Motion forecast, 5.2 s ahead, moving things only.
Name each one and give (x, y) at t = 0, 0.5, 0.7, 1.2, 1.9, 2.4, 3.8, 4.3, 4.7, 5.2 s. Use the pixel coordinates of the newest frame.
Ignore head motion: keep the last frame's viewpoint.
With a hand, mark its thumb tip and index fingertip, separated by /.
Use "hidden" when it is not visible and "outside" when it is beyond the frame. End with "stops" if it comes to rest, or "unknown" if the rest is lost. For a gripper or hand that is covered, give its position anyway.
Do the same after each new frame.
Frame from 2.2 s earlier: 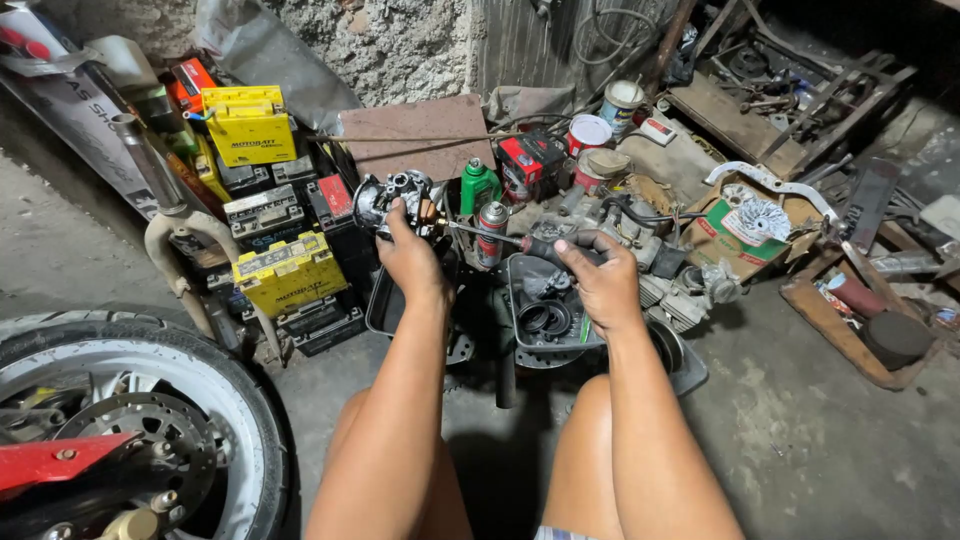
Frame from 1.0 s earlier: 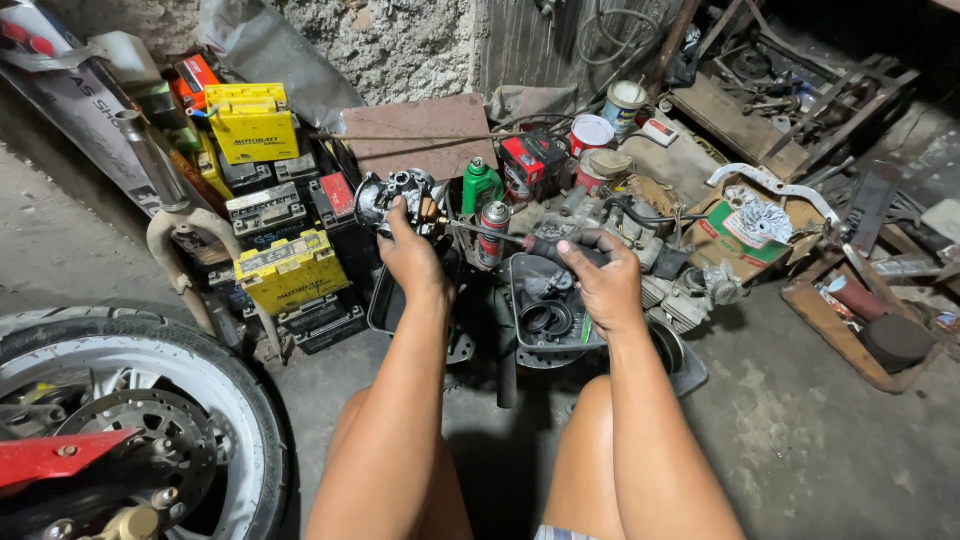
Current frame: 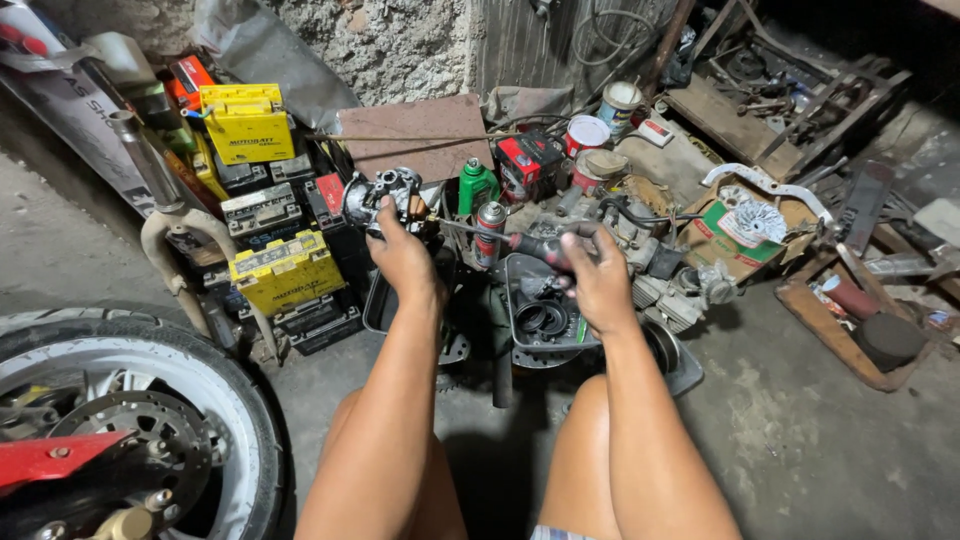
right hand: (570, 235)/(566, 232) (567, 237)/(568, 232) (590, 228)/(579, 237) (553, 242)/(567, 229) (562, 239)/(581, 225) (589, 225)/(575, 233) (580, 232)/(575, 231) (575, 236)/(575, 236) (581, 233)/(570, 239) (568, 239)/(577, 228)

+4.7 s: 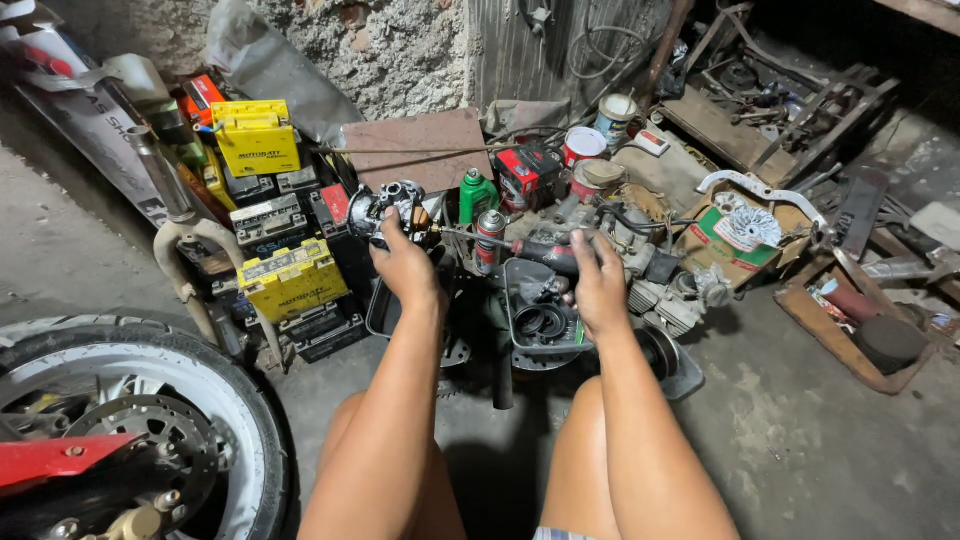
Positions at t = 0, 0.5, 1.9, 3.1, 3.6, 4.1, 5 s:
right hand: (575, 234)/(565, 241) (562, 241)/(572, 230) (585, 233)/(578, 239) (579, 233)/(575, 237) (560, 242)/(559, 237) stops

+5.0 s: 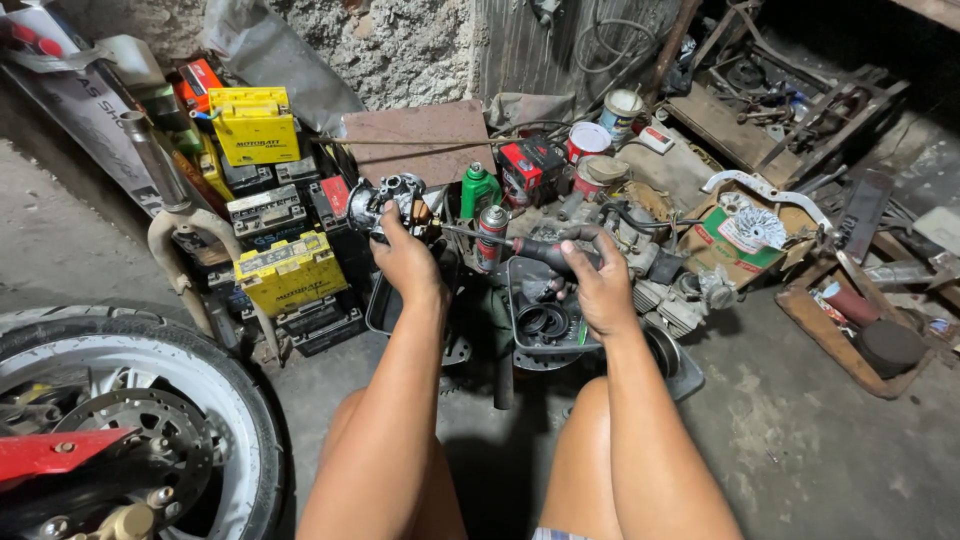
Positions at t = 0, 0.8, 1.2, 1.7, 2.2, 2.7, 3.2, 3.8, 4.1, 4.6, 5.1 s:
right hand: (566, 243)/(568, 234) (563, 247)/(568, 230) (572, 241)/(572, 234) (566, 245)/(576, 226) (568, 239)/(564, 239) (564, 245)/(569, 230) (557, 247)/(570, 226) (591, 230)/(575, 240) (566, 246)/(566, 238) (570, 239)/(568, 242) (564, 236)/(562, 242)

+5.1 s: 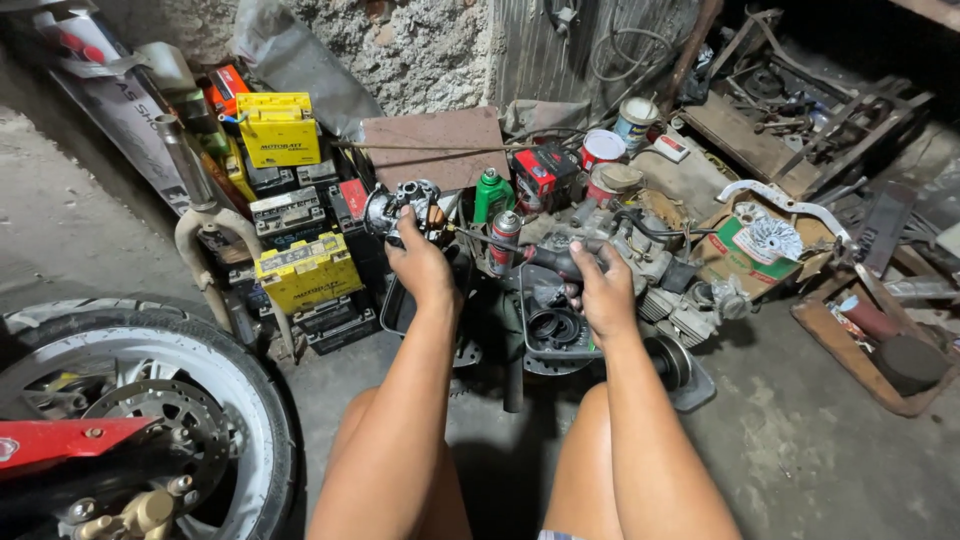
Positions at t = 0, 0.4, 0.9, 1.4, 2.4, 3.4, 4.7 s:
right hand: (575, 243)/(573, 249) (580, 242)/(579, 244) (592, 239)/(584, 249) (592, 238)/(586, 247) (579, 242)/(579, 246) (608, 239)/(586, 250) (586, 245)/(595, 237)

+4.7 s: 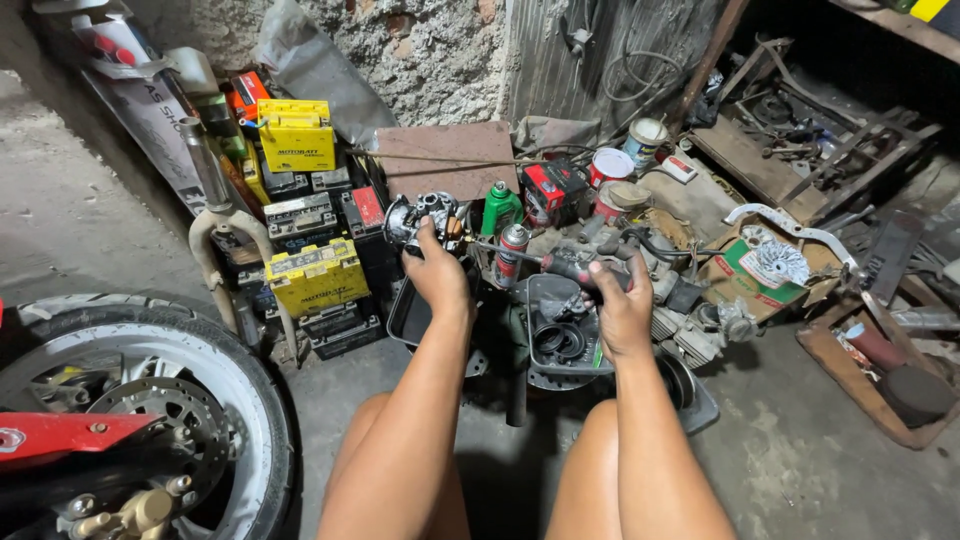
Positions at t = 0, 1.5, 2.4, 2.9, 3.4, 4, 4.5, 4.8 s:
metal carburetor: (426, 222) (423, 221) (425, 219) (426, 219) (426, 228) (469, 233) (499, 242) (501, 241)
black and red screwdriver: (550, 262) (546, 268) (544, 270) (544, 267) (589, 241) (571, 265) stops
left hand: (428, 228)/(420, 245) (390, 224)/(394, 224) (395, 215)/(411, 224) (396, 211)/(417, 215) (390, 223)/(427, 225) (444, 219)/(477, 226) (482, 227)/(491, 240) (481, 225)/(493, 239)
right hand: (599, 257)/(607, 249) (597, 265)/(605, 253) (597, 261)/(593, 257) (589, 257)/(587, 263) (627, 246)/(603, 256) (535, 269)/(540, 271) (534, 272)/(535, 277) (526, 271)/(530, 273)

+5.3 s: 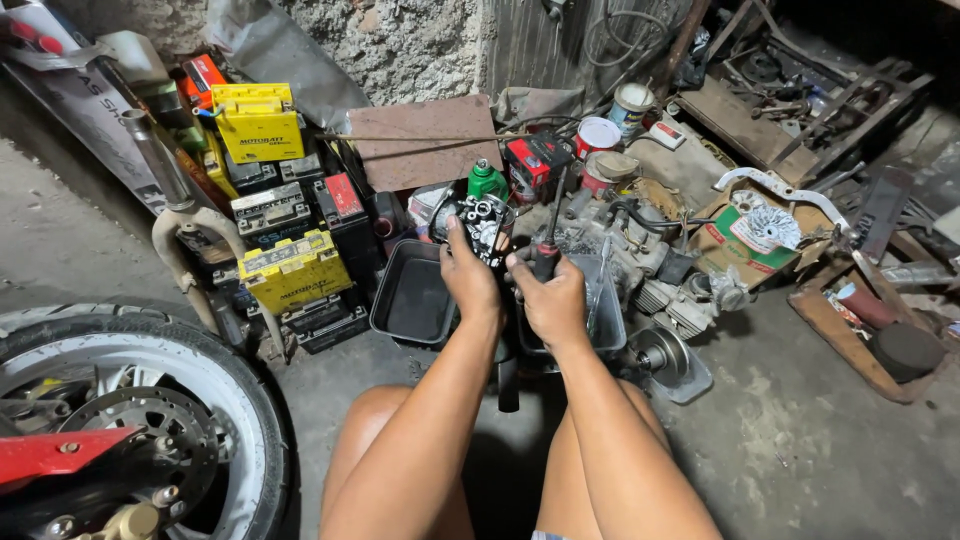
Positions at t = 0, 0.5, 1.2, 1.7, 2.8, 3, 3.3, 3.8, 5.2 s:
metal carburetor: (478, 228) (477, 227) (473, 228) (448, 222) (459, 224) (464, 225) (453, 230) (430, 228) (410, 223)
black and red screwdriver: (549, 241) (551, 243) (557, 241) (605, 237) (587, 237) (579, 236) (553, 240) (532, 255) (518, 254)
left hand: (456, 212)/(462, 230) (458, 208)/(453, 235) (444, 220)/(459, 232) (424, 223)/(442, 232) (432, 223)/(460, 232) (434, 237)/(465, 250) (417, 221)/(453, 240) (404, 228)/(430, 244) (383, 223)/(410, 247)
right hand: (511, 256)/(515, 261) (508, 263)/(515, 259) (517, 262)/(526, 262) (573, 260)/(579, 264) (592, 223)/(591, 221) (577, 231)/(592, 226) (546, 238)/(567, 229) (545, 236)/(536, 249) (588, 240)/(566, 242)

